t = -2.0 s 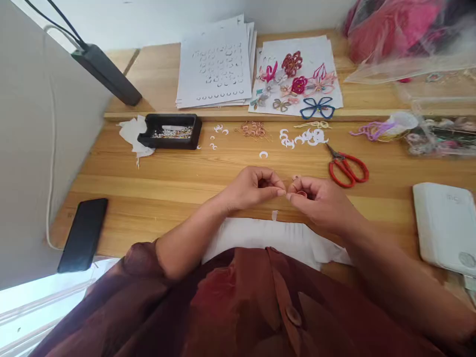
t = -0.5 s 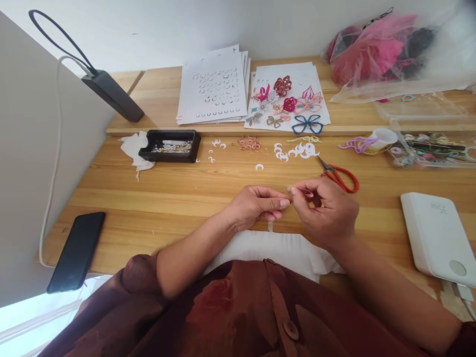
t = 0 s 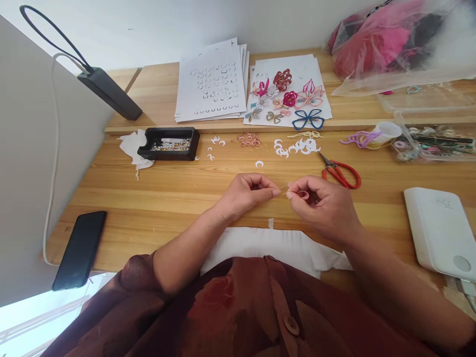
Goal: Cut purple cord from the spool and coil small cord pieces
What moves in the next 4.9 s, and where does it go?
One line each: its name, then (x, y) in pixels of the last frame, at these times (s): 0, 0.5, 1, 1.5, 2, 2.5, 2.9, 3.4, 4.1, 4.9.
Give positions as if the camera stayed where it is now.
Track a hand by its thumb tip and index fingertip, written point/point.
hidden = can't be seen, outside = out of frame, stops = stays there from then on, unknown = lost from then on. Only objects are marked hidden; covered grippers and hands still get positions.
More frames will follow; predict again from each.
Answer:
left hand: (285, 191)/(276, 194) (285, 193)/(276, 192) (284, 196)/(274, 191) (277, 196)/(279, 196) (284, 196)/(279, 198) (282, 193)/(275, 195) (278, 193)/(273, 197) (282, 194)/(278, 198) (281, 192)/(275, 195) (278, 191)/(271, 196)
right hand: (289, 195)/(290, 199) (286, 191)/(292, 195) (285, 190)/(292, 196) (285, 191)/(291, 197) (283, 195)/(287, 198) (291, 191)/(285, 194) (288, 195)/(286, 196) (286, 188)/(301, 197) (287, 191)/(294, 196) (294, 191)/(284, 191)

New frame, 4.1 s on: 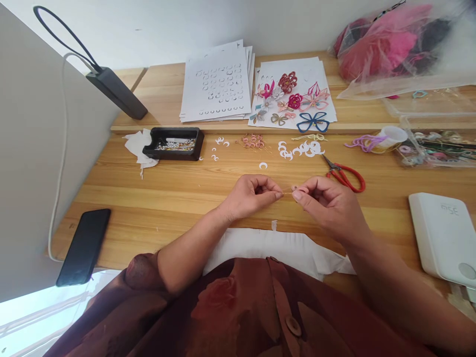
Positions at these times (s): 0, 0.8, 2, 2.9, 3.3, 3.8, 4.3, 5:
red-handled scissors: (344, 175) (344, 175) (344, 175) (344, 175) (344, 175) (341, 177) (310, 189) (291, 207)
thin gold wire piece with pink tip: (287, 192) (286, 193) (290, 198) (287, 190) (278, 174) (271, 166) stops
left hand: (285, 195)/(279, 198) (283, 194)/(275, 198) (281, 198)/(280, 202) (283, 192)/(275, 194) (275, 178)/(267, 183) (269, 168)/(264, 176) (272, 171)/(265, 171) (273, 172)/(268, 175)
right hand: (291, 193)/(299, 199) (298, 193)/(289, 194) (291, 194)/(308, 208) (292, 185)/(299, 204) (308, 173)/(310, 187) (341, 184)/(350, 188) (310, 194)/(307, 193) (289, 198)/(284, 220)

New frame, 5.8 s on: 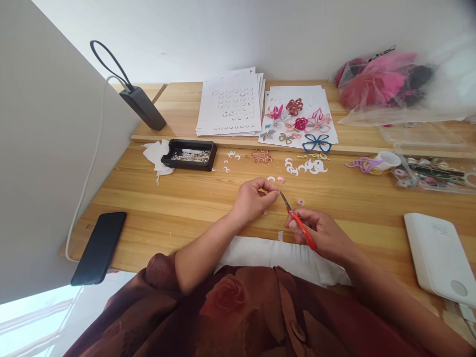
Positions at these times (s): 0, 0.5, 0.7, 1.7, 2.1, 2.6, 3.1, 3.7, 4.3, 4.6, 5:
red-handled scissors: (299, 222) (301, 222) (302, 222) (299, 225) (303, 224) (302, 223) (303, 222) (356, 205) (370, 211) stops
thin gold wire piece with pink tip: (280, 186) (281, 191) (281, 191) (278, 186) (282, 188) (283, 190) (284, 193) (270, 173) (287, 189) stops
left hand: (280, 192)/(274, 194) (280, 193)/(275, 196) (279, 192)/(273, 195) (276, 188)/(271, 192) (283, 192)/(277, 195) (282, 194)/(278, 198) (282, 198)/(276, 200) (276, 180)/(268, 184) (290, 199)/(282, 199) (293, 205)/(285, 205) (291, 197)/(286, 195)
right hand: (281, 226)/(298, 233) (288, 219)/(291, 230) (290, 218)/(292, 229) (288, 219)/(291, 233) (291, 215)/(293, 234) (291, 214)/(293, 233) (290, 215)/(298, 231) (345, 205)/(360, 216) (291, 197)/(287, 190) (287, 191)/(290, 197) (284, 195)/(290, 203)

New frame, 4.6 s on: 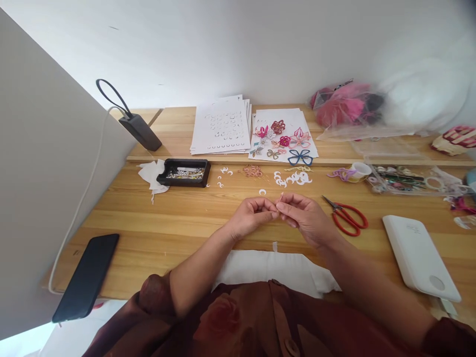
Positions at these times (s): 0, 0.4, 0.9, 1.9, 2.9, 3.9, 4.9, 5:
thin gold wire piece with pink tip: (277, 204) (277, 204) (274, 208) (275, 213) (274, 212) (299, 173) hidden hidden
left hand: (282, 215)/(275, 216) (280, 207)/(276, 206) (279, 210)/(273, 211) (280, 214)/(271, 218) (281, 213)/(270, 219) (270, 193)/(268, 202) (276, 202)/(270, 207) (276, 201)/(271, 207)
right hand: (275, 202)/(279, 208) (274, 206)/(280, 213) (276, 205)/(278, 208) (279, 212)/(278, 213) (279, 209)/(279, 212) (295, 176)/(297, 178) (293, 169)/(293, 171) (292, 181)/(291, 187)

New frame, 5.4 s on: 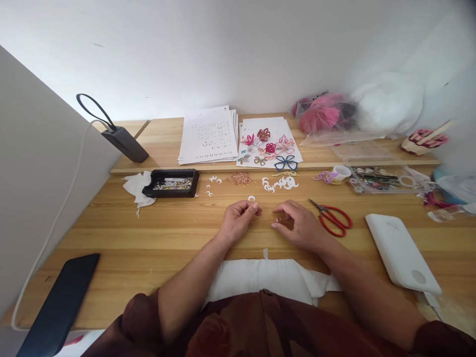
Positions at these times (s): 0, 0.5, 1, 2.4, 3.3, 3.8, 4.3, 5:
right hand: (275, 223)/(274, 216) (279, 215)/(279, 216) (302, 201)/(299, 203) (281, 226)/(275, 225) (311, 197)/(310, 198) (279, 228)/(275, 232) (292, 215)/(291, 219) (294, 222)/(294, 217)

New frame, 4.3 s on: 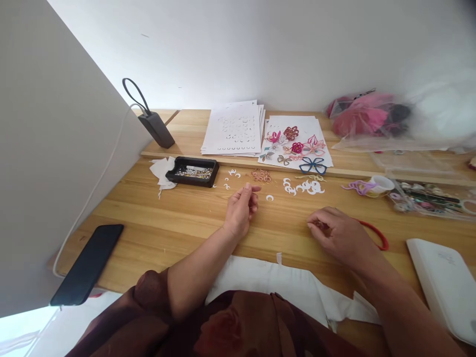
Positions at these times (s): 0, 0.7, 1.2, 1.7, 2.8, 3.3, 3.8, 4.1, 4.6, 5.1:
white spool with purple cord: (375, 185) (375, 185) (375, 185) (375, 185) (375, 185) (375, 187) (358, 188) (354, 188) (330, 193) (291, 215)
left hand: (253, 180)/(259, 189) (252, 181)/(255, 186) (252, 181)/(251, 182) (290, 220)/(287, 224) (266, 198)/(270, 194) (266, 199)/(271, 197) (267, 199)/(271, 198) (267, 199)/(272, 198) (273, 197)/(278, 197) (291, 221)/(288, 201)
right hand: (314, 223)/(312, 226) (315, 230)/(315, 225) (324, 229)/(323, 229) unknown

